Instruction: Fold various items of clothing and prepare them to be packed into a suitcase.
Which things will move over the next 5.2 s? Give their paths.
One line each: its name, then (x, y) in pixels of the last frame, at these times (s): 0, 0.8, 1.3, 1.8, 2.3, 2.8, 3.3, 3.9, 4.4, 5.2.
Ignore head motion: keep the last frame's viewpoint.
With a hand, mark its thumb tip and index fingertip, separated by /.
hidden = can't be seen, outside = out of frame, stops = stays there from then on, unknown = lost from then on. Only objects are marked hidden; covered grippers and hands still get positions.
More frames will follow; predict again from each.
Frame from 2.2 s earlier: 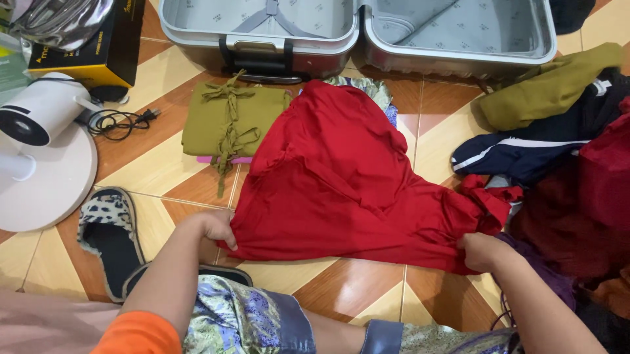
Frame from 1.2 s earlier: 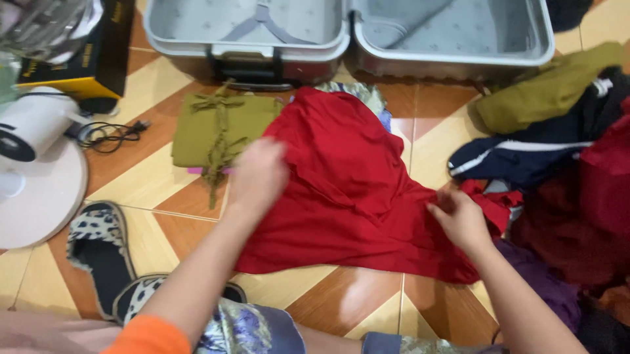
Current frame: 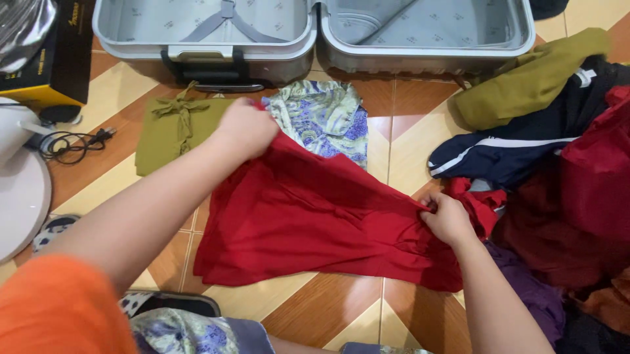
bright red dress: (320, 221) (340, 242) (342, 248) (323, 255) (331, 254) (353, 258) (356, 235) (386, 245) (367, 260) (310, 250)
left hand: (263, 136)/(259, 141) (245, 236)/(241, 212) (245, 286)/(264, 250) (236, 262)/(236, 257) (244, 224)/(237, 202) (302, 264)/(296, 200) (241, 238)/(233, 191) (379, 288)/(368, 231) (324, 226)/(338, 201) (264, 233)/(258, 200)
right hand: (425, 215)/(428, 205) (398, 260)/(381, 221) (427, 230)/(432, 204) (345, 266)/(337, 251) (342, 242)/(351, 219) (453, 221)/(488, 199) (537, 226)/(534, 214) outside (415, 258)/(431, 225) (375, 283)/(384, 212)

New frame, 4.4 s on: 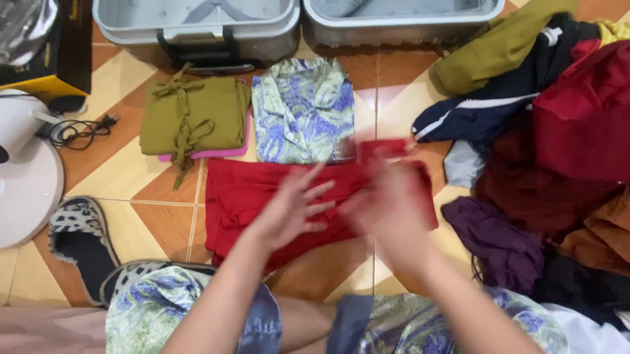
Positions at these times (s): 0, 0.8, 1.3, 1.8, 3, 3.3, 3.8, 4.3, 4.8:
bright red dress: (340, 197) (296, 212) (296, 212) (298, 216) (356, 208) (352, 209) (345, 216) (341, 217) (370, 215)
left hand: (304, 181)/(318, 166) (252, 195)/(245, 167) (255, 209)/(260, 212) (279, 230)/(279, 207) (346, 220)/(339, 197) (315, 187)/(314, 174) (325, 202)/(325, 191) (309, 227)/(292, 201) (342, 222)/(327, 201)
right hand: (379, 191)/(390, 160) (358, 241)/(362, 176) (373, 197)/(394, 181) (361, 206)/(373, 200) (437, 179)/(444, 169) (431, 182)/(434, 164) (385, 228)/(388, 166) (419, 198)/(428, 172) (423, 207)/(426, 187)

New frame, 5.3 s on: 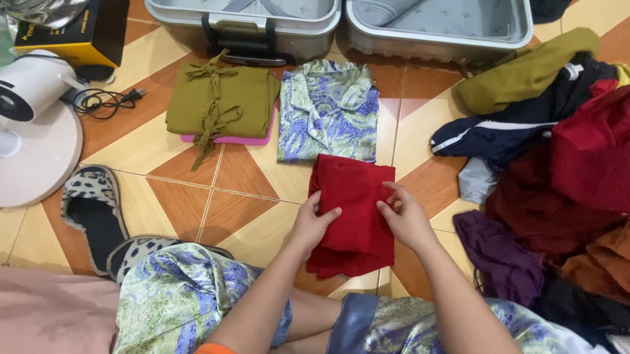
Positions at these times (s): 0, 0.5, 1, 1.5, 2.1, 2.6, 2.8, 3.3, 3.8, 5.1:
bright red dress: (354, 214) (354, 212) (338, 205) (342, 204) (390, 140) (420, 94) (420, 97) (424, 90) (423, 83) (436, 94)
crumpled olive green garment: (522, 74) (522, 74) (522, 74) (522, 74) (522, 74) (526, 51) (544, 52) (565, 46) stops
navy garment with white stripe: (504, 132) (504, 132) (504, 132) (504, 132) (504, 132) (526, 107) (541, 110) (523, 111) stops
left hand: (340, 209)/(328, 190) (340, 219)/(321, 186) (327, 199)/(282, 195) (314, 189)/(279, 186) (372, 141)/(364, 125) (398, 93)/(369, 85) (393, 94)/(366, 86) (402, 89)/(382, 82) (409, 109)/(414, 85) (396, 134)/(381, 88)
right hand: (378, 205)/(385, 185) (365, 236)/(385, 212) (360, 195)/(378, 185) (370, 188)/(385, 183) (410, 138)/(395, 141) (469, 90)/(468, 87) (496, 89)/(499, 87) (438, 94)/(450, 91) (411, 111)/(421, 86) (497, 134)/(507, 127)

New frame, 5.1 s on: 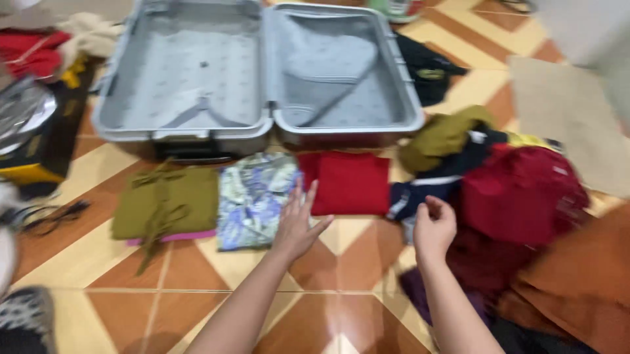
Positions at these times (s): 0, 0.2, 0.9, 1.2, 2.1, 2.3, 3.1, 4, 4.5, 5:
maroon top: (522, 194) (522, 194) (535, 236) (417, 312) (347, 211) (347, 253) (330, 320) (308, 271) (304, 250) (353, 173)
left hand: (334, 219)/(314, 181) (420, 229)/(408, 181) (570, 273)/(555, 161) (438, 306)/(448, 258) (95, 282)/(127, 239) outside (76, 232)/(144, 238) (222, 298)/(211, 258) (72, 214)/(85, 190) (52, 165)/(68, 154)
right hand: (421, 205)/(428, 198) (470, 212)/(499, 195) outside (507, 263)/(530, 230) (567, 252)/(560, 218) (611, 243)/(605, 224) (502, 301)/(504, 271) (444, 247)/(429, 231) (518, 259)/(512, 231) (609, 203)/(588, 186)

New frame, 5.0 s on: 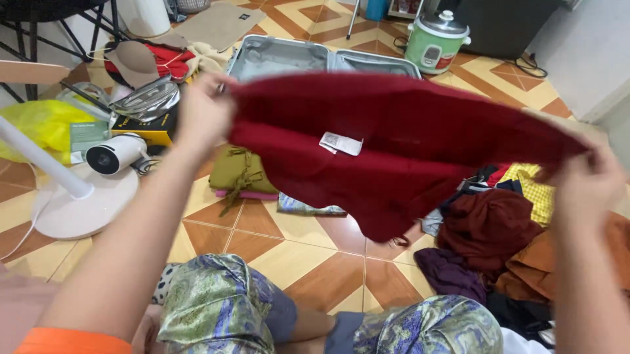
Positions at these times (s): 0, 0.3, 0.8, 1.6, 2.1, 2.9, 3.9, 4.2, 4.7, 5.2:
maroon top: (379, 148) (321, 233) (329, 250) (377, 167) (360, 171) (361, 187) (311, 224) (334, 211) (367, 175) (357, 173)
left hand: (238, 106)/(244, 103) (290, 166)/(291, 166) (315, 199)/(314, 191) (242, 137)/(253, 128) (243, 90)/(254, 87) (243, 183)/(250, 189) (345, 243)/(352, 232) (310, 203)/(328, 185) (289, 91)/(295, 92) (308, 91)/(303, 102)
right hand: (527, 169)/(517, 161) (436, 242)/(445, 228) (374, 224)/(371, 209) (524, 159)/(518, 145) (527, 152)/(521, 144) (462, 265)/(450, 252) (363, 260)/(364, 243) (392, 232)/(390, 225) (469, 144)/(468, 144) (430, 136)/(430, 134)

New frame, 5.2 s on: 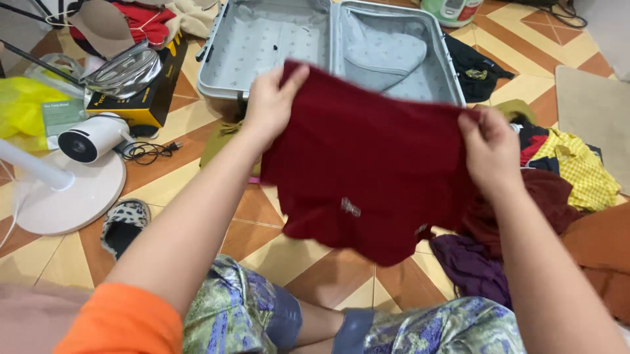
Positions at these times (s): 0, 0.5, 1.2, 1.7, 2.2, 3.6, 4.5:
maroon top: (369, 167) (347, 174) (340, 223) (343, 219) (347, 211) (343, 215) (342, 205)
left hand: (305, 67)/(301, 79) (289, 213)/(312, 214) (302, 171)/(302, 158) (305, 171)/(308, 163) (293, 166)/(297, 164) (274, 272)/(282, 267) (284, 236)/(286, 231)
right hand: (463, 119)/(462, 115) (420, 232)/(420, 219) (376, 182)/(381, 179) (363, 177)/(367, 162) (381, 181)/(376, 176) (365, 289)/(365, 278) (370, 231)/(367, 227)

